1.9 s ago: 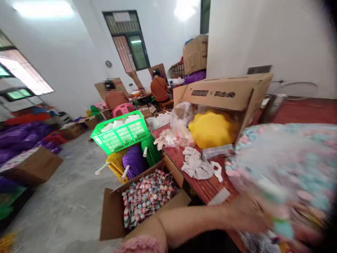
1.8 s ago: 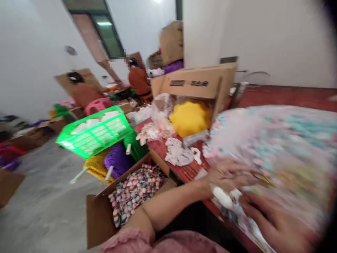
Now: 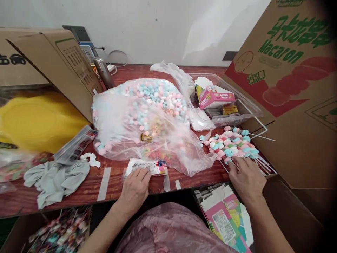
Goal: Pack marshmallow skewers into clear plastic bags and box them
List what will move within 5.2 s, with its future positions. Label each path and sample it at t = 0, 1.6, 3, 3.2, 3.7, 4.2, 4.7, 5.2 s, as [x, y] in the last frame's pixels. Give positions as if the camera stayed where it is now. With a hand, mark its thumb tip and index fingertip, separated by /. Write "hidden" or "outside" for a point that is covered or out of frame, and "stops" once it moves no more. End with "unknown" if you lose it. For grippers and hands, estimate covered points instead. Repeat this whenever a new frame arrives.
pastel marshmallow skewer: hidden hidden [174, 164] [159, 163] [162, 161] [165, 162] [161, 165] [158, 170]
left hand: [144, 178]/[152, 175] [142, 174]/[147, 178] [138, 176]/[140, 176] [138, 176]/[139, 177] [140, 176]/[134, 182] [136, 175]/[139, 179] [138, 174]/[135, 178] [140, 180]/[141, 183]

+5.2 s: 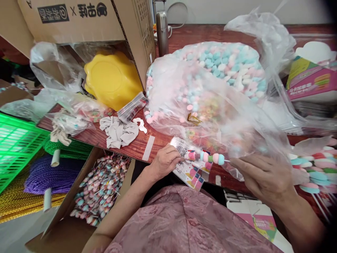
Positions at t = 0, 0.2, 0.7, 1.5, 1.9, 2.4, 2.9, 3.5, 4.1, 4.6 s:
pastel marshmallow skewer: [206, 157] [202, 162] [198, 168] [188, 169] [186, 166] [189, 148] [178, 144] [173, 143] [176, 134] [174, 136]
clear printed plastic bag: [191, 154] [190, 157] [191, 166] [185, 168] [184, 166] [185, 147] [169, 136] [167, 136] [174, 132] [173, 135]
left hand: [182, 158]/[181, 161] [183, 161]/[182, 164] [197, 175]/[187, 165] [198, 180]/[183, 166] [189, 173]/[179, 166] [191, 165]/[187, 140] [167, 119]/[173, 124] [168, 126]/[170, 137] [159, 107]/[169, 110] [160, 113]/[168, 128]
right hand: [242, 166]/[229, 163] [238, 170]/[224, 168] [232, 179]/[220, 175] [214, 176]/[208, 179] [211, 172]/[208, 177] [201, 156]/[204, 168] [192, 158]/[189, 163] [184, 154]/[183, 163] [187, 148]/[185, 152] [186, 147]/[184, 153]

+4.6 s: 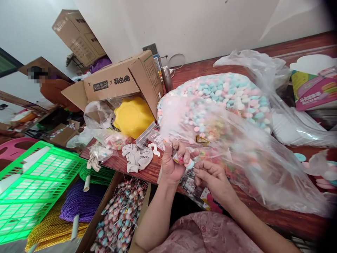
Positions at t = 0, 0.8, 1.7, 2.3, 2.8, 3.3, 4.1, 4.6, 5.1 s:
pastel marshmallow skewer: [182, 159] [183, 160] [182, 164] [172, 148] [201, 187] [194, 177] [186, 148] [182, 144] [196, 150]
clear printed plastic bag: [181, 158] [182, 159] [182, 164] [172, 148] [201, 187] [194, 177] [186, 148] [182, 144] [196, 150]
left hand: [168, 141]/[176, 151] [166, 139]/[171, 148] [179, 146]/[179, 157] [189, 156]/[190, 167] unknown
right hand: [195, 169]/[195, 175] [205, 170]/[198, 167] [197, 171]/[195, 177] [195, 171]/[188, 170] [204, 188]/[200, 186] unknown

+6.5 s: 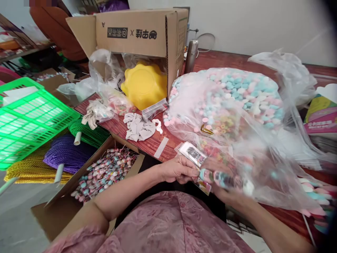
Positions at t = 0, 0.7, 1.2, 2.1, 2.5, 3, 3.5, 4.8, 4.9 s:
pastel marshmallow skewer: [224, 180] [210, 243] [211, 236] [211, 129] [208, 121] [202, 119] [194, 140] [163, 198] [162, 197]
clear printed plastic bag: [225, 181] [212, 246] [213, 239] [211, 129] [208, 121] [202, 119] [194, 140] [162, 198] [161, 197]
gold twist tie: hidden [201, 212] [188, 209] [200, 134] [200, 129] [197, 131] [193, 134] hidden hidden
left hand: [202, 175]/[195, 181] [199, 222]/[189, 217] [194, 213]/[188, 210] [196, 141]/[199, 138] [201, 133]/[198, 133] [195, 117]/[194, 121] [196, 141]/[198, 141] [188, 199]/[177, 199] [187, 197]/[176, 198]

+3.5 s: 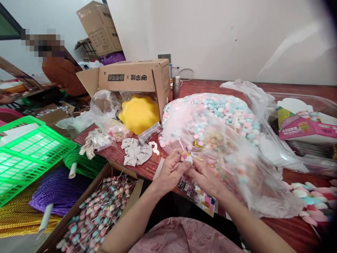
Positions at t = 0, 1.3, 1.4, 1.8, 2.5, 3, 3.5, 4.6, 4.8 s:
pastel marshmallow skewer: [187, 160] [166, 227] [165, 226] [181, 193] [172, 195] [178, 197] [178, 192] [176, 221] [180, 198]
clear printed plastic bag: [187, 160] [165, 227] [164, 227] [181, 193] [172, 195] [178, 197] [178, 192] [176, 221] [180, 198]
gold twist tie: [186, 154] hidden hidden hidden [179, 177] [179, 176] [180, 175] hidden hidden
left hand: [188, 161]/[191, 160] [191, 224]/[180, 226] [190, 223]/[179, 225] [176, 196]/[179, 202] [179, 179]/[180, 184] [185, 180]/[185, 186] [184, 178]/[185, 185] [185, 232]/[183, 220] [183, 206]/[177, 198]
right hand: [184, 167]/[184, 169] [194, 214]/[188, 216] [194, 211]/[193, 217] [193, 189]/[190, 196] [187, 179]/[182, 179] [187, 182]/[177, 177] [188, 184]/[187, 184] [194, 225]/[193, 230] [192, 202]/[194, 210]

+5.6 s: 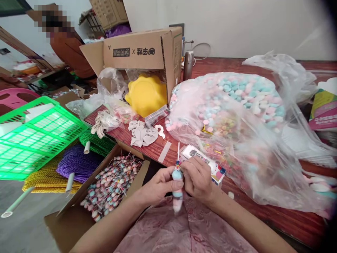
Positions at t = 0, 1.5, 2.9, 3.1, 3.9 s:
pastel marshmallow skewer: hidden hidden hidden [256, 177] [200, 181]
clear printed plastic bag: hidden [202, 171] [196, 157] [204, 139] [195, 155]
left hand: [182, 181]/[187, 178] [200, 177]/[204, 180] [198, 163]/[199, 164] [206, 149]/[204, 151] [195, 163]/[194, 167]
right hand: [185, 171]/[181, 176] [311, 223]/[307, 215] unknown

